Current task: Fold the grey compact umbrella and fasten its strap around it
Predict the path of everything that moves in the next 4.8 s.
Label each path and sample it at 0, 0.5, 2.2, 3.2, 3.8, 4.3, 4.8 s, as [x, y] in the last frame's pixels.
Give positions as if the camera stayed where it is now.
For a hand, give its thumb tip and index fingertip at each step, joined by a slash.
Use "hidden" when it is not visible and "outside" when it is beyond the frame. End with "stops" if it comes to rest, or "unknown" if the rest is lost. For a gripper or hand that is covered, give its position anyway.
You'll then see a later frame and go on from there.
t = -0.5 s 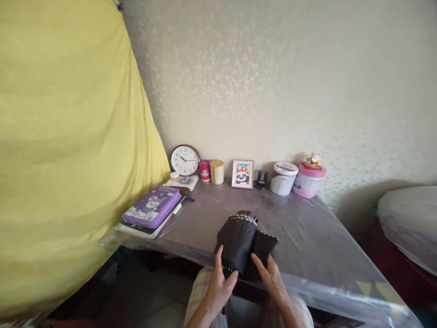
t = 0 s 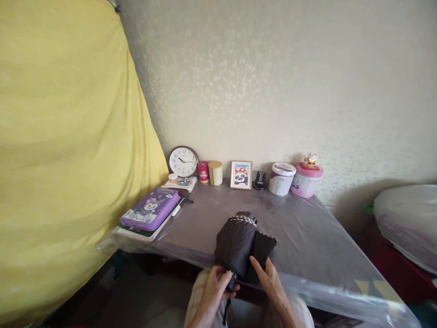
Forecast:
dark grey compact umbrella: [240, 247] [241, 247] [255, 232] [260, 237] [259, 243] [270, 261] [269, 255]
left hand: [231, 270]/[228, 269] [239, 274]/[237, 281] [221, 247]/[223, 224] [227, 243]/[228, 220] [224, 250]/[236, 230] [229, 258]/[241, 246] [228, 260]/[233, 248]

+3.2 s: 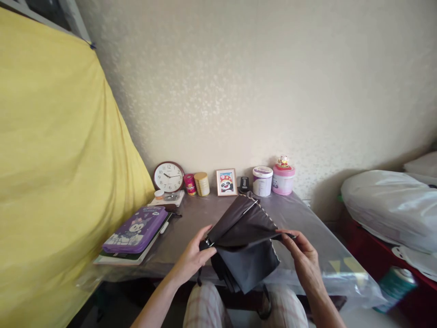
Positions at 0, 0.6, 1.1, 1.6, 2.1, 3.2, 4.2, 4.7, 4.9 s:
dark grey compact umbrella: [242, 236] [242, 242] [253, 256] [251, 251] [245, 240] [243, 248] [258, 262] [249, 258] [250, 259]
left hand: [213, 247]/[213, 226] [211, 255]/[220, 233] [216, 262]/[226, 248] [217, 265]/[220, 252] [218, 256]/[216, 250] [218, 265]/[215, 257] [221, 302]/[236, 287] [220, 296]/[221, 278] [221, 293]/[222, 276]
right hand: [285, 236]/[282, 232] [282, 238]/[280, 235] [263, 210]/[262, 214] [262, 209]/[259, 209] [287, 239]/[285, 239] [268, 215]/[266, 216] [249, 220]/[250, 220] [288, 270]/[291, 273] [295, 266]/[291, 247]

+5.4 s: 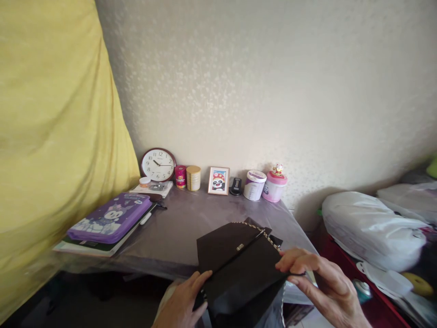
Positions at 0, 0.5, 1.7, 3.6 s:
dark grey compact umbrella: [241, 269] [246, 280] [231, 255] [230, 276]
left hand: [198, 303]/[211, 275] [209, 311]/[209, 294] [197, 271]/[200, 250] [198, 291]/[205, 268]
right hand: [290, 278]/[293, 277] [232, 205]/[234, 205] [273, 243]/[267, 229] [237, 209]/[233, 207]

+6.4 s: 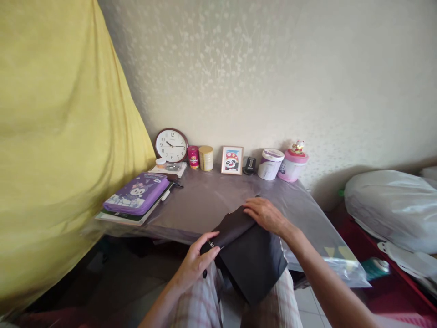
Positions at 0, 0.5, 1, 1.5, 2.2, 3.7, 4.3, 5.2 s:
dark grey compact umbrella: [247, 246] [234, 226] [229, 221] [229, 233] [243, 244] [233, 230] [232, 228] [243, 242]
left hand: [217, 248]/[219, 235] [201, 233]/[203, 224] [195, 228]/[197, 221] [197, 234]/[200, 228] [214, 256]/[216, 245] [194, 231]/[200, 224] [192, 228]/[197, 222] [209, 240]/[212, 235]
right hand: [246, 212]/[242, 210] [270, 239]/[265, 221] [268, 218]/[266, 217] [254, 193]/[252, 192] [237, 189]/[235, 190] [275, 239]/[272, 233] [270, 255]/[268, 227] [271, 206]/[269, 205]

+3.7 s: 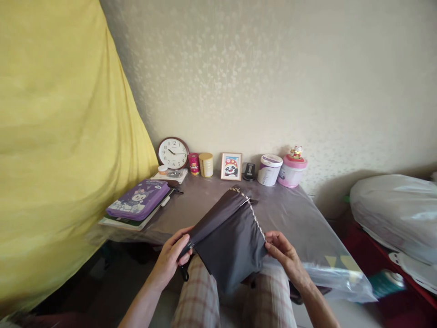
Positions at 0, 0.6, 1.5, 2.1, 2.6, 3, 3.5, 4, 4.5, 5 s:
dark grey compact umbrella: [227, 234] [226, 232] [234, 246] [240, 254] [245, 267] [240, 252] [235, 245] [225, 234] [220, 233] [219, 236]
left hand: [188, 235]/[194, 229] [185, 232]/[192, 226] [201, 244]/[206, 239] [208, 258]/[213, 251] [206, 262]/[214, 259] [204, 257]/[210, 254] [197, 249]/[202, 248] [187, 239]/[191, 238] [183, 236]/[185, 236] [190, 243]/[194, 243]
right hand: [268, 244]/[266, 238] [263, 261]/[261, 232] [259, 209]/[259, 209] [241, 200]/[243, 204] [253, 196]/[254, 198] [244, 204]/[246, 208] [278, 198]/[273, 204] [261, 250]/[260, 247] [263, 255]/[259, 246] [249, 204]/[246, 203]

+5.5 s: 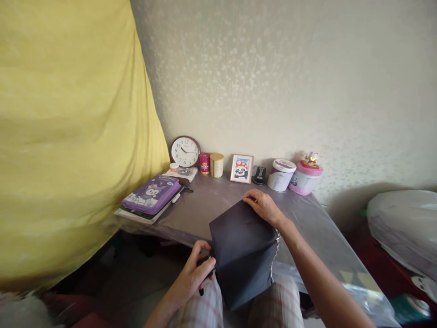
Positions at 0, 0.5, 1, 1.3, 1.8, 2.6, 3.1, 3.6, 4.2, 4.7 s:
dark grey compact umbrella: [244, 250] [246, 258] [250, 266] [251, 267] [248, 269] [226, 231] [223, 229] [227, 234] [236, 239] [241, 254]
left hand: [214, 258]/[211, 255] [219, 270]/[226, 254] [223, 274]/[230, 261] [223, 277]/[231, 264] [224, 280]/[231, 273] [192, 236]/[198, 226] [191, 235]/[198, 226] [191, 236]/[198, 228] [211, 254]/[214, 247] [211, 260]/[216, 246]
right hand: [245, 199]/[244, 201] [247, 217]/[245, 220] [223, 239]/[226, 242] [226, 242]/[225, 242] [219, 246]/[219, 248] [257, 247]/[256, 247] [253, 252]/[252, 243] [270, 243]/[266, 241] [249, 202]/[248, 203] [243, 213]/[242, 214]

